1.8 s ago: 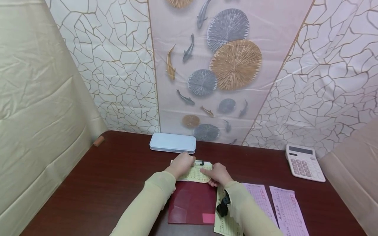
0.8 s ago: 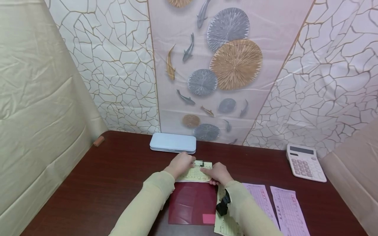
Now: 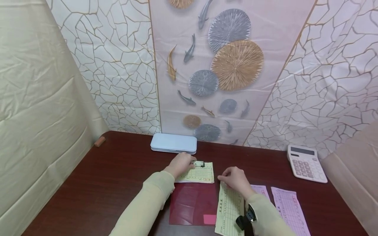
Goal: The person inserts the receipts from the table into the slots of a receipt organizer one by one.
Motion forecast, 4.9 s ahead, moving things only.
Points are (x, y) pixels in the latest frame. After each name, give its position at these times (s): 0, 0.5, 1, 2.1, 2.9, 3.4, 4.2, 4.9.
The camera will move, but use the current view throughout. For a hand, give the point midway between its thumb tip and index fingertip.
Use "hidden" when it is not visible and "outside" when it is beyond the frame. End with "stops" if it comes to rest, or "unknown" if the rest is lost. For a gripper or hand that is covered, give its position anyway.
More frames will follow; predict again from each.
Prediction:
yellow receipt: (230, 208) (230, 208) (231, 211) (226, 207) (216, 189) (209, 186) (197, 182) (196, 179)
right hand: (224, 177) (233, 183) (234, 186) (236, 185) (235, 181) (229, 182) (217, 181) (215, 178)

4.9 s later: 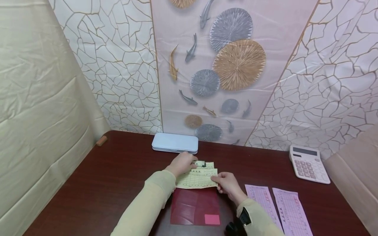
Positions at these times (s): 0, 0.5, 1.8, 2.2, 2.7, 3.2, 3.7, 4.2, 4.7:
pink receipt: (263, 204) (263, 204) (263, 204) (263, 204) (263, 204) (263, 204) (263, 204) (263, 204) (274, 225)
right hand: (216, 178) (213, 177) (210, 175) (209, 174) (209, 174) (213, 177) (236, 178) (259, 188) (259, 192)

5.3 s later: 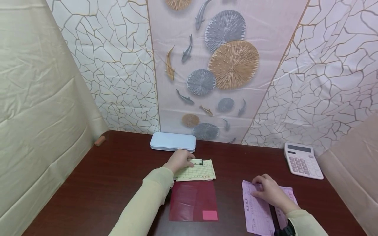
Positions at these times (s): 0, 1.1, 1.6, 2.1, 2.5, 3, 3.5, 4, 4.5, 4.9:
pink receipt: (258, 208) (243, 195) (238, 184) (225, 181) (213, 179) (204, 177) (198, 177) (194, 177) stops
right hand: (255, 188) (262, 186) (257, 182) (245, 180) (232, 178) (223, 177) (217, 177) (214, 175) (212, 174) (210, 174)

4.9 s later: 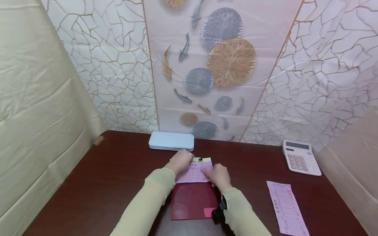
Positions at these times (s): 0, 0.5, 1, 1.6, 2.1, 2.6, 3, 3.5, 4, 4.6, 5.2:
pink receipt: (287, 208) (287, 208) (287, 208) (287, 208) (287, 208) (287, 208) (287, 208) (282, 211) (277, 209) (266, 203) (259, 197)
right hand: (209, 172) (208, 171) (209, 172) (228, 173) (243, 175) (262, 179) (277, 186) (281, 189) (281, 187) (281, 191) (278, 189)

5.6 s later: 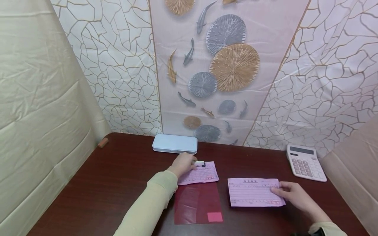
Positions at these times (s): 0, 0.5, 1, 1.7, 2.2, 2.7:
pink receipt: (255, 192) (242, 189) (229, 185) (213, 179) (200, 178) (197, 177)
right hand: (273, 189) (259, 186) (246, 183) (230, 179) (220, 177) (216, 177)

